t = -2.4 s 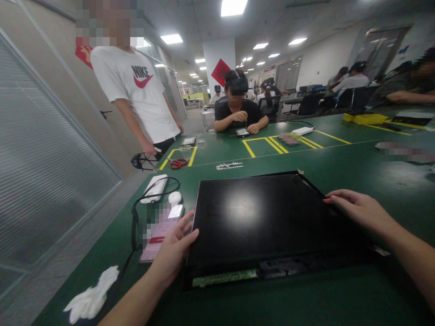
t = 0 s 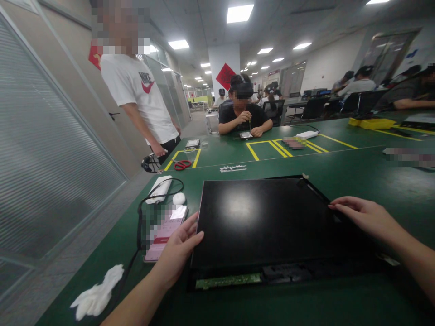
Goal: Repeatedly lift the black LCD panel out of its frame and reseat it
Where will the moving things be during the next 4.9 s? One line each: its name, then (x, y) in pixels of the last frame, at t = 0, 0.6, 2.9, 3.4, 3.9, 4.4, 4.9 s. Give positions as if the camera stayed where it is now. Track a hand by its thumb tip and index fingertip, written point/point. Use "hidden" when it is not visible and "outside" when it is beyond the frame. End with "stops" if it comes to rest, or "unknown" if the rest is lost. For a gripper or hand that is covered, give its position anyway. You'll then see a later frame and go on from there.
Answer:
left hand: (206, 232)/(203, 212) (204, 237)/(202, 218) (193, 280)/(214, 266) (186, 283)/(215, 269) (187, 280)/(213, 271) (198, 266)/(215, 260) (199, 239)/(203, 223)

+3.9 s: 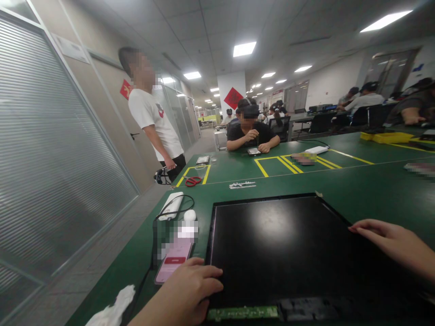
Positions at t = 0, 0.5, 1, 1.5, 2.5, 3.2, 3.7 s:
left hand: (199, 308)/(226, 299) (211, 292)/(228, 286) (210, 261)/(214, 243) (210, 258)/(215, 238) (216, 246)/(216, 235) (214, 250)/(220, 233) (221, 262)/(217, 233)

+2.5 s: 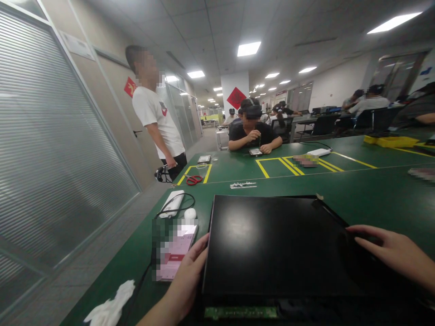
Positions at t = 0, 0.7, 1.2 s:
left hand: (216, 244)/(215, 233) (213, 248)/(220, 232) (220, 260)/(217, 232)

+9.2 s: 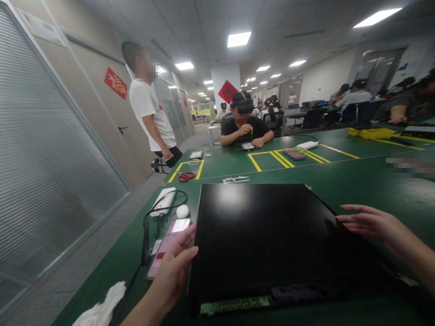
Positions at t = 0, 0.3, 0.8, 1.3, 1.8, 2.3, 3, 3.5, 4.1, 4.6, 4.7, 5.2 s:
black LCD panel: (272, 228) (273, 229) (273, 229) (274, 232) (275, 232) (274, 233) (276, 234) (276, 233) (277, 234) (276, 235) (276, 235) (276, 238)
left hand: (201, 245)/(201, 225) (202, 245)/(202, 225) (202, 245)/(202, 225) (204, 247)/(205, 228) (206, 246)/(207, 227) (206, 246)/(208, 226) (210, 249)/(209, 229) (210, 250)/(210, 229) (212, 248)/(208, 230) (208, 244)/(207, 227) (207, 246)/(205, 229) (206, 252)/(207, 236)
right hand: (349, 216)/(342, 207) (350, 216)/(342, 208) (349, 215)/(343, 208) (351, 215)/(345, 208) (351, 215)/(346, 209) (348, 216)/(344, 210) (343, 219)/(339, 218) stops

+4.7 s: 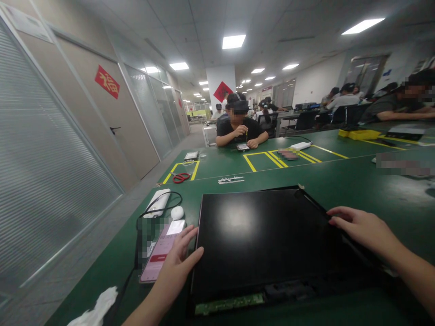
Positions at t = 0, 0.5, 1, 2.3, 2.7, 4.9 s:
left hand: (202, 247)/(200, 231) (202, 254)/(202, 237) (205, 260)/(207, 238) (203, 298)/(220, 274) (203, 297)/(221, 278) (200, 283)/(218, 291)

